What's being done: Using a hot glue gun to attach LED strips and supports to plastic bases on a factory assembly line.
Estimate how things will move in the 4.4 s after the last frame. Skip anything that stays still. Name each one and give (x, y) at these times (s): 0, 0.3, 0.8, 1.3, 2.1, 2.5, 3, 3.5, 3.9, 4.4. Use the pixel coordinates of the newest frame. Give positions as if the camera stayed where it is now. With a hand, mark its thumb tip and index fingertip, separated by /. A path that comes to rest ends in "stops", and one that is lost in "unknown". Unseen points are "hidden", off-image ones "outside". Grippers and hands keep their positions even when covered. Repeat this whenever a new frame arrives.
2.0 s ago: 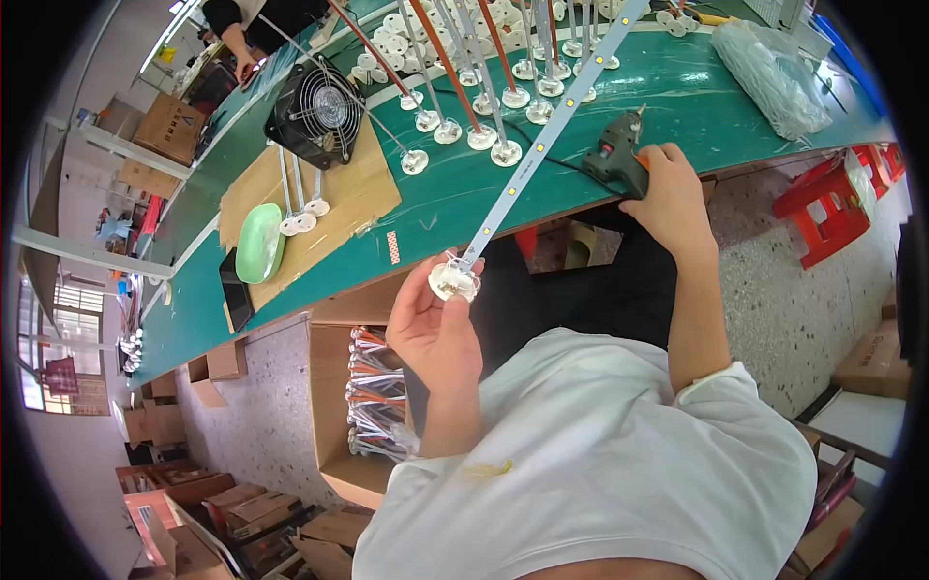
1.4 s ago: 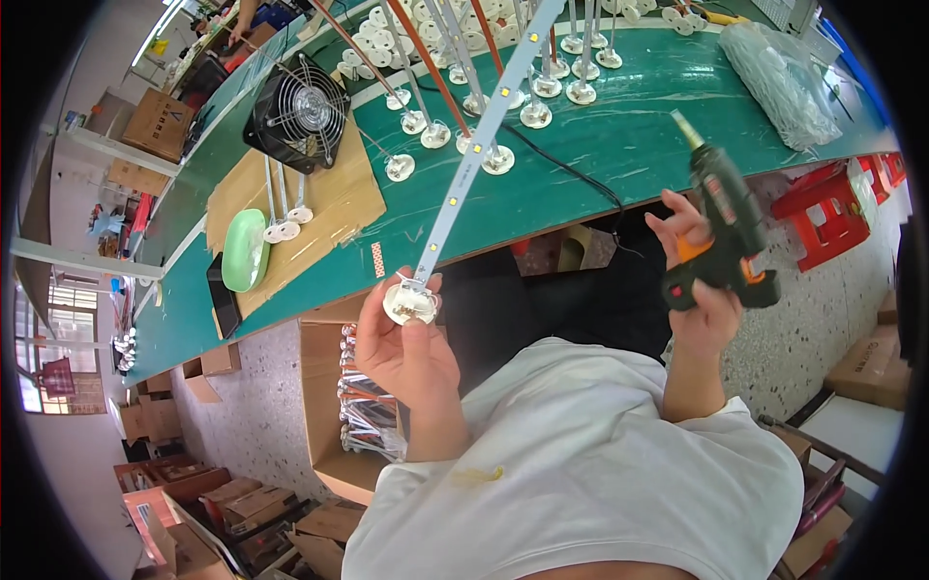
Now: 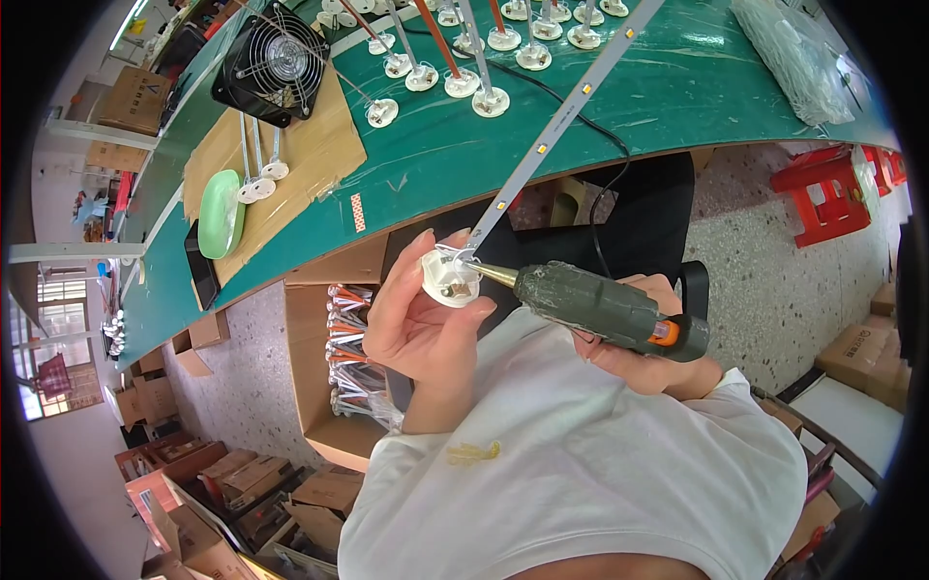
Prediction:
LED strip on round white base: (544, 148) (545, 148) (550, 150) (539, 148) (539, 149) (544, 144) (529, 138) (540, 136) (540, 136) (517, 132)
left hand: (502, 306)/(415, 261) (500, 305)/(414, 263) (505, 308)/(418, 263) (477, 310)/(400, 247) (444, 298)/(412, 234) (402, 284)/(429, 218) (385, 259)/(456, 221) stops
right hand: (584, 362)/(587, 335) (584, 358)/(584, 331) (582, 362)/(582, 332) (578, 355)/(585, 332) (574, 358)/(589, 337) (577, 355)/(586, 335) (577, 350)/(577, 324) (576, 354)/(577, 325) (578, 345)/(573, 317) (574, 354)/(572, 325)

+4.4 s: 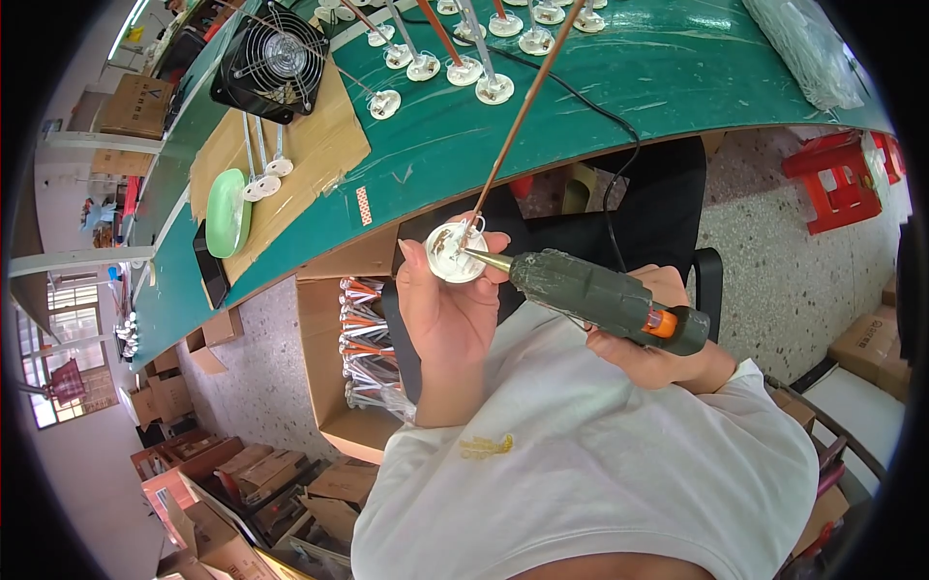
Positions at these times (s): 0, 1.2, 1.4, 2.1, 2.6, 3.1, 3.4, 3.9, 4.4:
dark green hot glue gun: (599, 297) (600, 299) (599, 299) (595, 298) (593, 304) (592, 292) (599, 248) (663, 83) (640, 67)
LED strip on round white base: (521, 119) (535, 120) (541, 122) (406, 113) (420, 118) (491, 136) (448, 130) (330, 118) (386, 80)
left hand: (387, 247)/(462, 215) (388, 248)/(463, 213) (387, 251)/(456, 209) (388, 242)/(473, 211) (388, 243)/(468, 209) (383, 251)/(452, 207) (360, 247)/(390, 201) (315, 282)/(335, 237) (327, 288)/(347, 235)
right hand: (586, 346)/(583, 317) (588, 349)/(583, 312) (585, 347)/(583, 313) (586, 356)/(589, 315) (583, 362)/(597, 327) (591, 353)/(592, 323) (640, 258)/(590, 254) (666, 114)/(673, 88) (650, 98)/(675, 71)

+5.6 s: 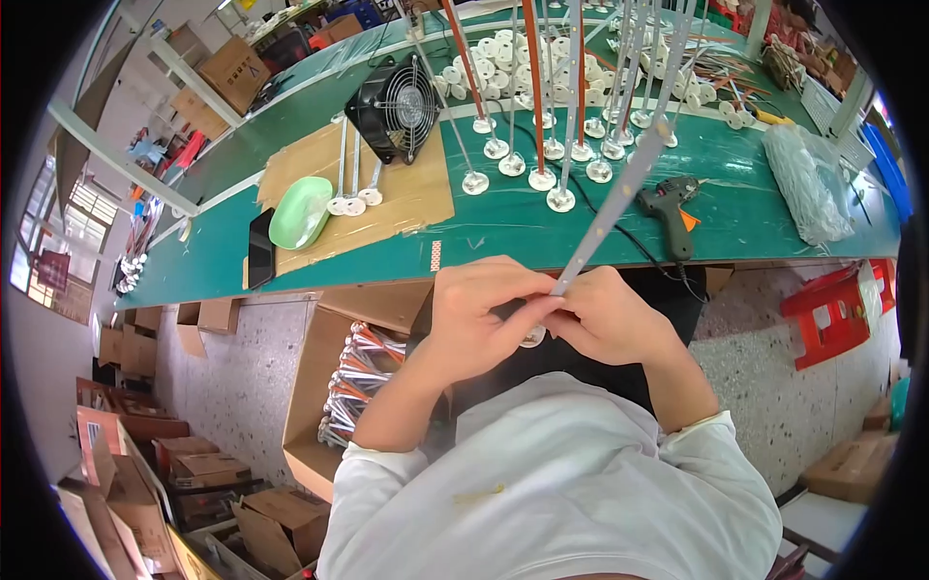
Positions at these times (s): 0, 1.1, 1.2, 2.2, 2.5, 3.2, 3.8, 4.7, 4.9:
LED strip on round white base: (602, 225) (430, 80) (430, 79) (424, 84) stops
left hand: (550, 300)/(553, 288) (439, 102)/(432, 100) (442, 102)/(435, 100) (441, 114)/(426, 99) (429, 123)/(385, 89) (344, 176)/(342, 177) (339, 76)/(332, 78) (430, 30)/(446, 12) (420, 11)/(427, 3)
right hand: (549, 320)/(543, 310) (784, 304)/(765, 318) (784, 305)/(765, 318) (779, 294)/(762, 306) (782, 300)/(770, 316) (794, 233)/(782, 250) (757, 202)/(753, 221) (737, 203)/(741, 222) (736, 200)/(740, 219)

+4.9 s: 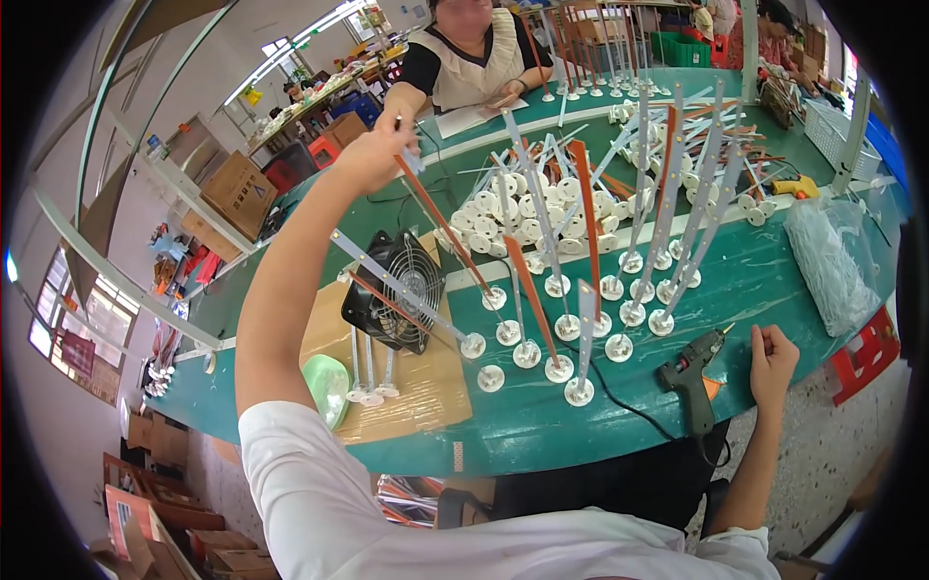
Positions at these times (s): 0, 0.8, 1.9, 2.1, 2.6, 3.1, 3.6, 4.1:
translucent glue stick: hidden hidden (777, 324) (795, 291) (792, 280) (872, 397) (801, 519) (654, 521)
bunch of translucent glue sticks: (408, 149) hidden (768, 313) (790, 286) (781, 292) (796, 309) stops
right hand: (763, 327)/(767, 346) (810, 375)/(801, 383) (785, 387)/(781, 400) (803, 314)/(810, 324) (807, 299)/(814, 298) (847, 425)/(827, 419) (806, 514)/(801, 508) (625, 539)/(634, 533)

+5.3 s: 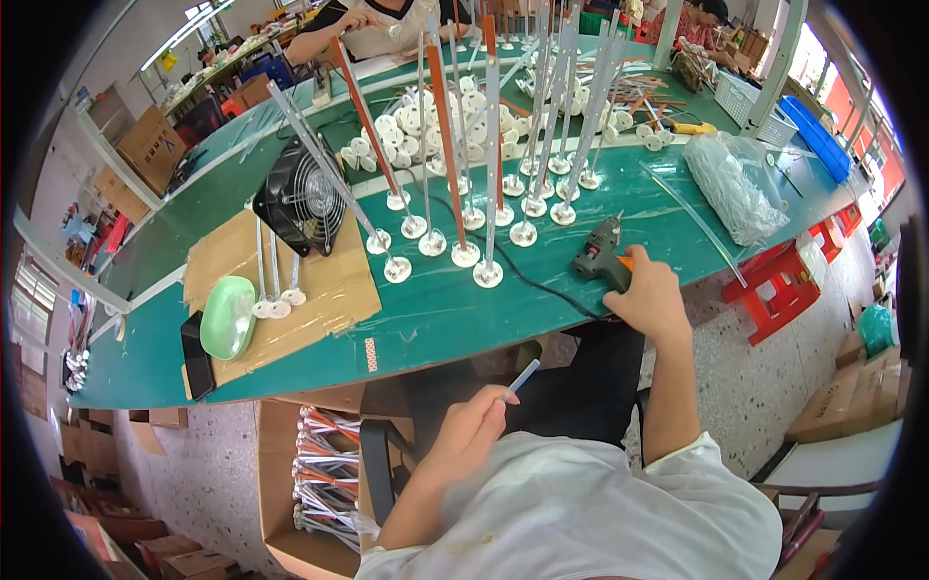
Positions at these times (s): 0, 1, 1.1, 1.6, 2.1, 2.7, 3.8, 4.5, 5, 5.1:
dark green hot glue gun: (604, 257) (618, 302) (618, 303) (616, 318) (618, 322) (659, 315) (693, 208) (678, 206) (700, 215) (709, 212)
translucent glue stick: (501, 397) (545, 366) (544, 364) (534, 374) (531, 377) (567, 391) (739, 252) (733, 251) (741, 279) (743, 285)
left hand: (505, 403)/(519, 402) (555, 369)/(553, 361) (556, 367)/(552, 359) (562, 366)/(557, 357) (553, 373)/(551, 362) (533, 380)/(535, 360) (422, 321)/(419, 324) (407, 317)/(403, 323) (698, 172)/(706, 167) (693, 95)/(688, 97)
right hand: (619, 294)/(636, 262) (595, 339)/(610, 310) (596, 340)/(611, 310) (594, 357)/(618, 329) (594, 357)/(618, 330) (624, 348)/(650, 313) (699, 228)/(670, 209) (671, 227)/(650, 217) (687, 229)/(674, 217) (696, 223)/(684, 211)

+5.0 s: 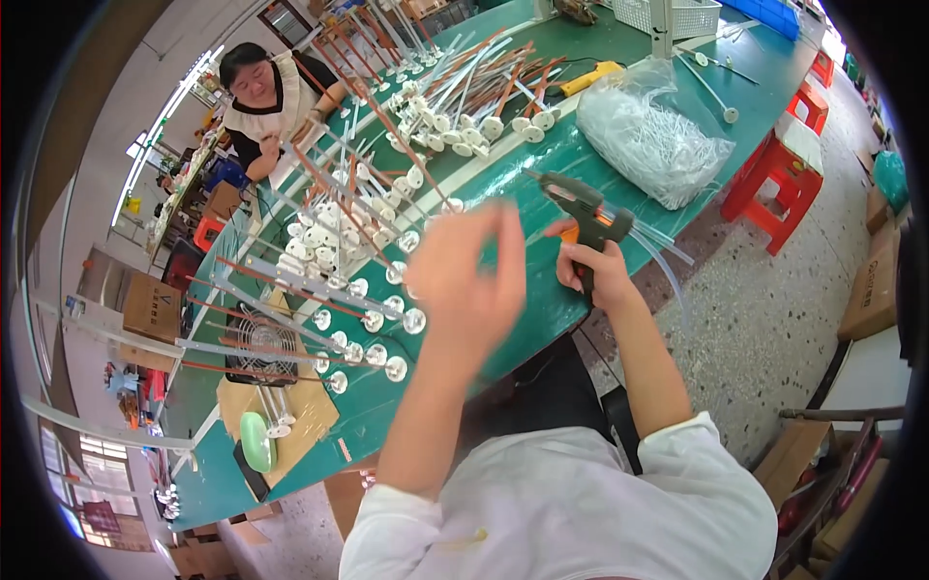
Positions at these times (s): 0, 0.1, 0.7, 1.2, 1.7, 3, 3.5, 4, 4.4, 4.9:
dark green hot glue gun: (586, 217) (598, 207) (578, 228) (576, 235) (570, 231) (537, 258) (483, 353) (506, 323) (497, 308) (492, 313)
translucent glue stick: (666, 271) (671, 279) (648, 297) (646, 311) (640, 303) (523, 362) (495, 414) (491, 400) (471, 387) (431, 382)
left hand: (508, 220)/(508, 214) (495, 92)/(493, 97) (457, 95)/(441, 82) (463, 87)/(446, 71) (447, 93)/(447, 84) (399, 434)/(397, 432) (369, 427)/(367, 425) (491, 460)/(484, 430) (474, 466)/(476, 453) (386, 431)/(382, 421)
right hand: (571, 247)/(557, 234) (583, 231)/(567, 220) (568, 251)/(557, 240) (570, 257)/(557, 246) (568, 253)/(554, 245) (566, 289)/(561, 253) (526, 373)/(494, 341) (525, 356)/(523, 316) (507, 340)/(522, 306) (607, 222)/(621, 201)

